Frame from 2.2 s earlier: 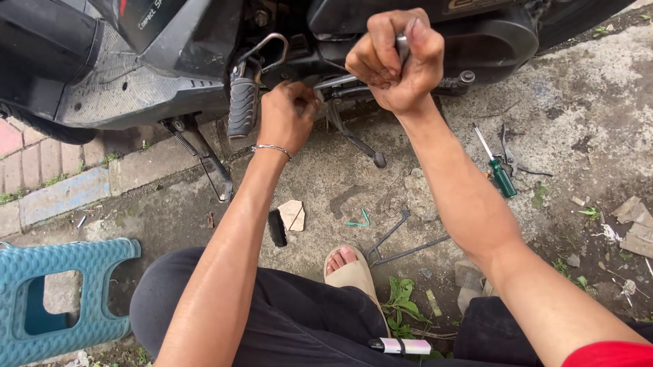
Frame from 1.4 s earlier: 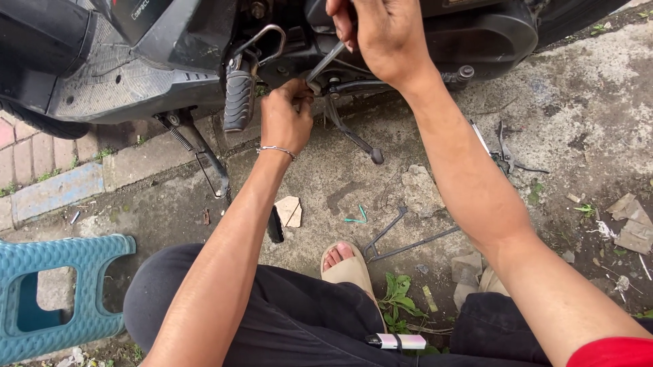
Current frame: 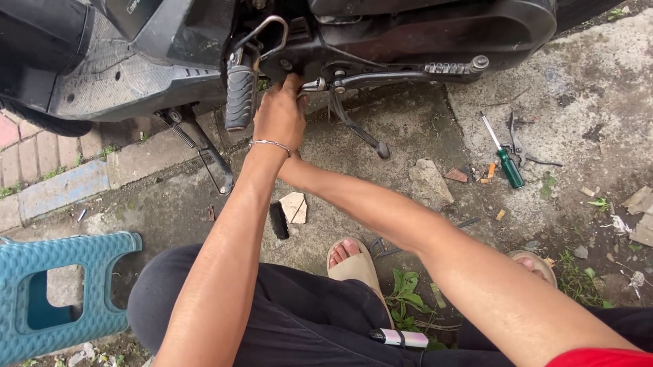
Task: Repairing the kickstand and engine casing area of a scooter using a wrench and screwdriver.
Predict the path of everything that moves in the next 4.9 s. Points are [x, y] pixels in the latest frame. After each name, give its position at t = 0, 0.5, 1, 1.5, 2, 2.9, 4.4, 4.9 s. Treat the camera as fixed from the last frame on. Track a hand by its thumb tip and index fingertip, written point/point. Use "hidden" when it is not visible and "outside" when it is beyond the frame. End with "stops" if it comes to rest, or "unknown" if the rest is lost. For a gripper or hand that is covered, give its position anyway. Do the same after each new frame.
silver offset ring wrench: [306, 89] [305, 85] [301, 144] [361, 71] [346, 56] [329, 106] hidden hidden
left hand: [301, 99]/[301, 87] [295, 95]/[291, 80] [298, 102]/[296, 65] [307, 86]/[314, 88] [310, 89]/[316, 84] [307, 104]/[317, 92] [298, 98]/[310, 87] [299, 93]/[312, 78]
right hand: [281, 195]/[279, 193] [285, 189]/[281, 193] [292, 199]/[285, 205] [416, 25]/[412, 55] outside/[380, 31] [324, 143]/[337, 151] unknown

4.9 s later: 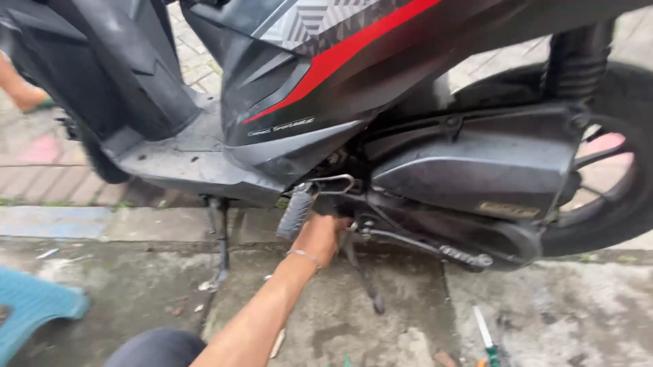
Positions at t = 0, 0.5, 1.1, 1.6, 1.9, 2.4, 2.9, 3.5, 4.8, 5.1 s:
silver offset ring wrench: hidden hidden [309, 268] [345, 282] [388, 237] [395, 221] [385, 207] stops
left hand: [335, 235]/[348, 228] [326, 237]/[344, 234] [328, 229]/[331, 230] [339, 237]/[332, 226] [344, 220]/[346, 227] [346, 232]/[349, 224] [344, 235]/[344, 231] [339, 231]/[344, 229] [337, 235]/[347, 233] [346, 243]/[344, 228]

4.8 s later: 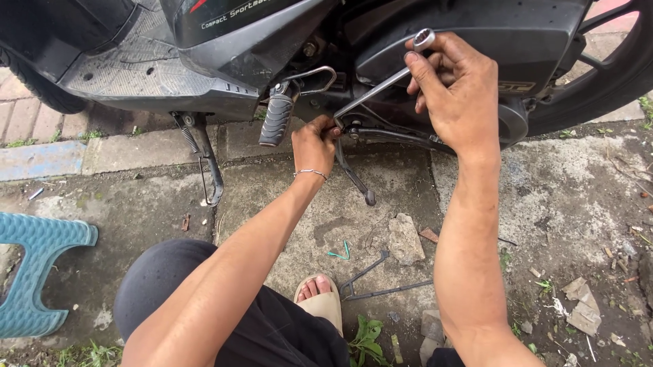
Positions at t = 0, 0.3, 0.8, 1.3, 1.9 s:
silver offset ring wrench: [377, 89] [382, 92] [384, 94] [389, 92] [394, 93]
left hand: [329, 132]/[339, 128] [339, 139]/[336, 124] [341, 136]/[338, 141] [345, 146]/[325, 128] [374, 237]/[374, 224]
right hand: [406, 56]/[406, 48] [411, 66]/[412, 60] [410, 85]/[423, 52] [373, 226]/[347, 186] [488, 262]/[427, 225]

